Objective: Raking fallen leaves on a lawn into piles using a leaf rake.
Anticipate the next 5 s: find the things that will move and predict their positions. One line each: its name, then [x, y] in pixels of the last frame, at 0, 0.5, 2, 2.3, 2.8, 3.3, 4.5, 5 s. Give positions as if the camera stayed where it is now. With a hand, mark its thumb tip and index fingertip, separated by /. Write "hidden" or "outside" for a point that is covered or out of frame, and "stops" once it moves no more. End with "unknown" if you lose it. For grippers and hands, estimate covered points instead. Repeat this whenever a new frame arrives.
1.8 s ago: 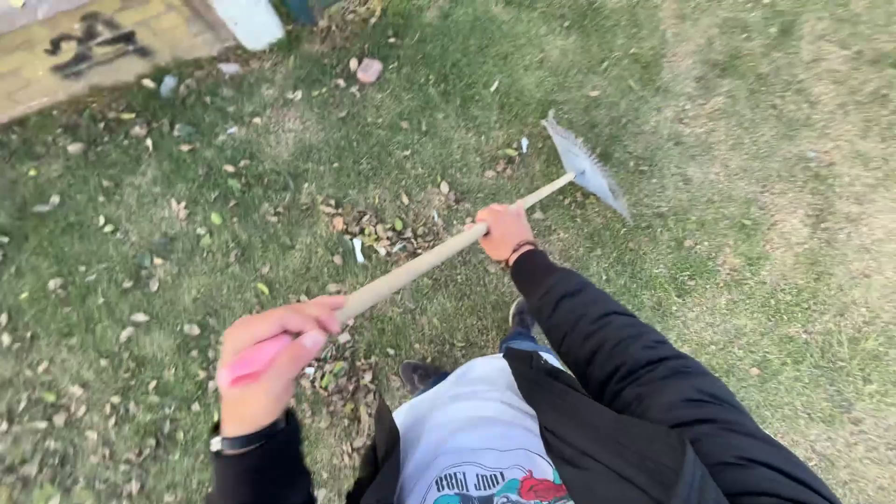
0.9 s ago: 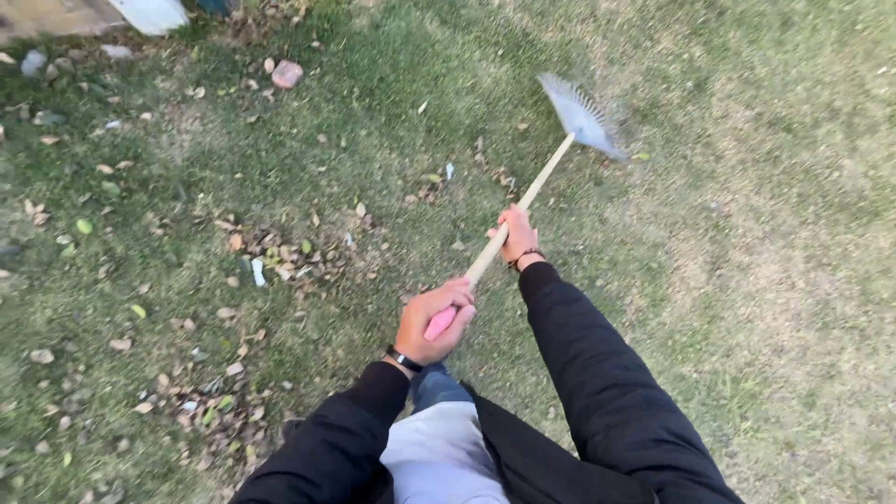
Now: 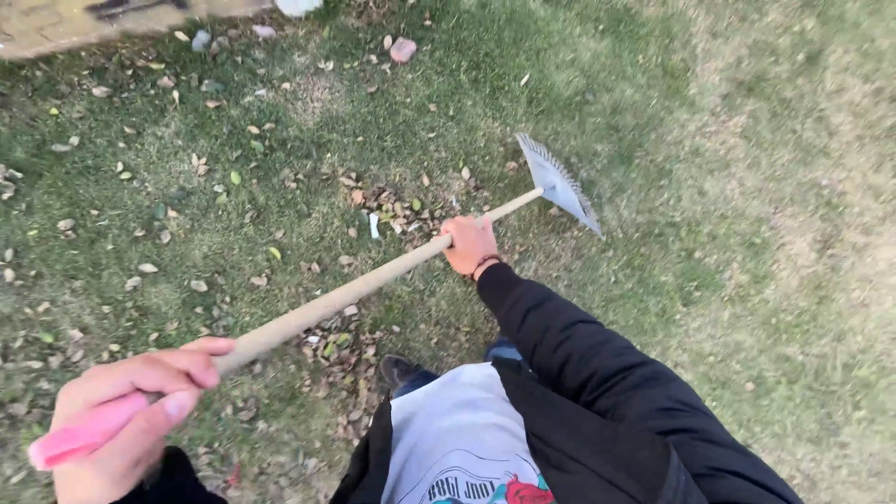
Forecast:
leaf rake with wooden handle and pink tip: [417, 258] [636, 169] [404, 324] [505, 295] [394, 316] [68, 443] [308, 373] [18, 501]
left hand: [189, 399]/[197, 406] [623, 228]/[622, 227] outside [385, 420]/[385, 423] [262, 409]/[264, 413] outside outside outside
right hand: [447, 238]/[447, 247] [624, 161]/[630, 159] [434, 284]/[449, 289] [527, 261]/[536, 263] [446, 280]/[453, 279] [179, 368]/[210, 377] [377, 323]/[381, 321] [175, 406]/[172, 409]

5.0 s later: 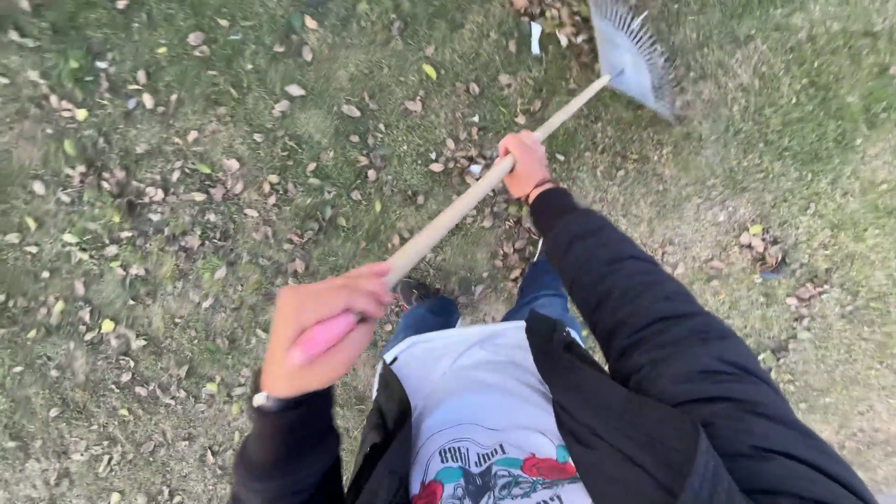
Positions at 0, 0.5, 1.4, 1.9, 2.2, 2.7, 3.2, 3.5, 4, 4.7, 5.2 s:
leaf rake with wooden handle and pink tip: [479, 190] [419, 255] [635, 181] [668, 296] [746, 187] outside outside outside outside outside outside
left hand: [360, 316]/[383, 324] [211, 496]/outside [684, 357]/[706, 360] outside [832, 441]/[868, 458] outside outside outside outside outside outside
right hand: [498, 159]/[505, 157] [476, 187]/[473, 199] [581, 141]/[603, 140] [622, 199]/[622, 215] [671, 124]/[679, 134] outside outside outside outside outside outside

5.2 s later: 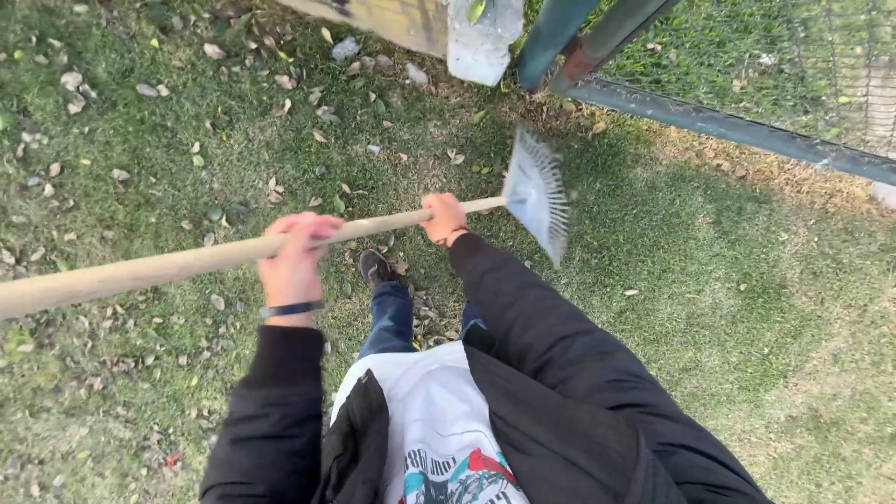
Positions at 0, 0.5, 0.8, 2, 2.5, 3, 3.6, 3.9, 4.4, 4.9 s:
leaf rake with wooden handle and pink tip: [398, 221] [402, 232] [442, 223] [185, 119] [254, 85] outside outside [144, 31] outside [147, 77]
left hand: [323, 212]/[327, 220] [278, 241]/[282, 255] [336, 226]/[342, 243] outside [130, 3]/[125, 28] outside outside outside outside [23, 47]/[31, 37]
right hand: [419, 222]/[426, 218] [428, 227]/[430, 219] [470, 224]/[474, 215] [257, 152]/[266, 143] [321, 126]/[330, 113] [168, 47]/[170, 38] [217, 47]/[222, 33] [196, 59]/[199, 54] [159, 43]/[166, 38] [222, 112]/[233, 98]

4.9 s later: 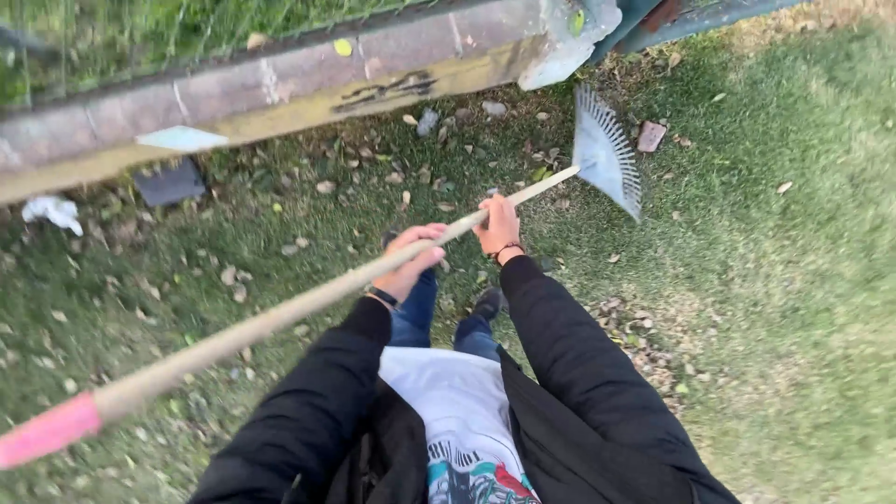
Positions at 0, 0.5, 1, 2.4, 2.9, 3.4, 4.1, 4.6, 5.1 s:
leaf rake with wooden handle and pink tip: [459, 227] [451, 273] [250, 413] [434, 437] outside [475, 474] outside outside [375, 453]
left hand: [443, 251]/[438, 241] [394, 320]/[400, 335] outside outside outside outside outside outside outside
right hand: [475, 225]/[482, 208] [488, 252]/[480, 238] [316, 366]/[306, 357] [450, 362]/[447, 363] [458, 475]/[462, 487] [482, 385]/[481, 390] outside [403, 470]/[401, 472] [380, 345]/[377, 345]

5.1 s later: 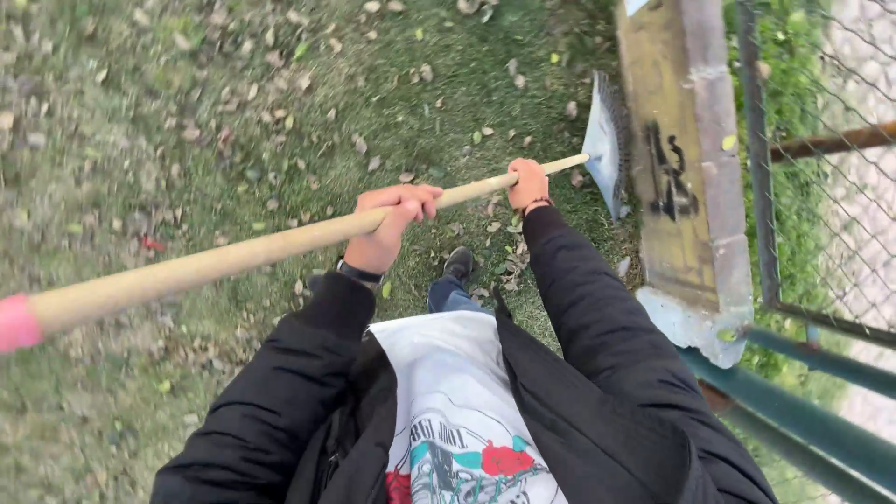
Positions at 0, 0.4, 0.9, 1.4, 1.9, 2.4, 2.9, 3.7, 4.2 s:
leaf rake with wooden handle and pink tip: [479, 189] [302, 213] [212, 231] [453, 187] [252, 195] [398, 186] [221, 238] [379, 47] [249, 12]
left hand: [417, 200]/[417, 227] [134, 245]/[150, 272] outside [379, 198]/[381, 220] outside/[17, 262] [243, 198]/[251, 225] outside [143, 4]/[148, 41] outside
right hand: [511, 180]/[512, 176] [381, 197]/[377, 196] [321, 214]/[312, 213] [489, 183]/[492, 179] [320, 180]/[331, 183] [457, 182]/[461, 178] [316, 212]/[311, 203] [456, 76]/[457, 67] [376, 65]/[374, 62]

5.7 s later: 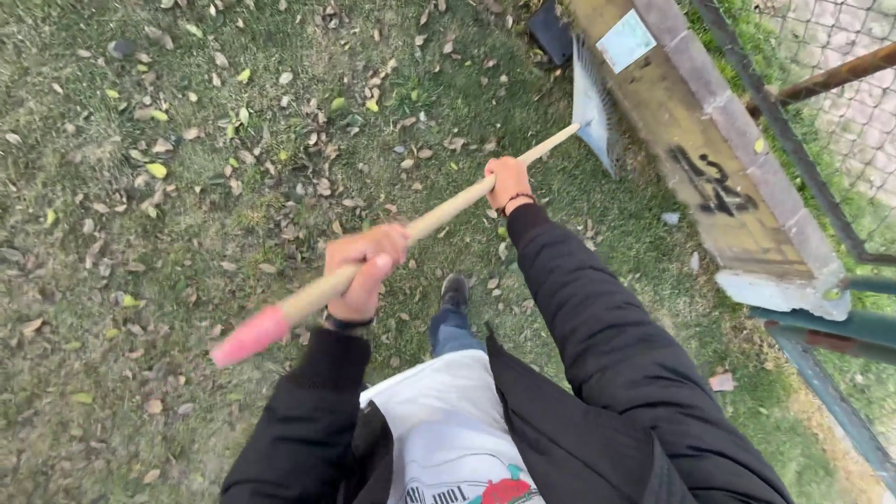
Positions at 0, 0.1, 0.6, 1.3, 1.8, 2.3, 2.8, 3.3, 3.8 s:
leaf rake with wooden handle and pink tip: [465, 199] [441, 216] [225, 323] [446, 163] [170, 217] [190, 144] [399, 82] outside outside
left hand: [387, 256]/[383, 280] [342, 276]/[338, 302] outside [340, 178]/[336, 206] outside outside [251, 7]/[240, 45] outside outside
right hand: [493, 186]/[494, 181] [476, 201]/[476, 194] [312, 284]/[311, 278] [474, 170]/[477, 161] [282, 216]/[279, 214] [303, 160]/[299, 167] [442, 103]/[444, 107] [173, 94]/[154, 90] outside

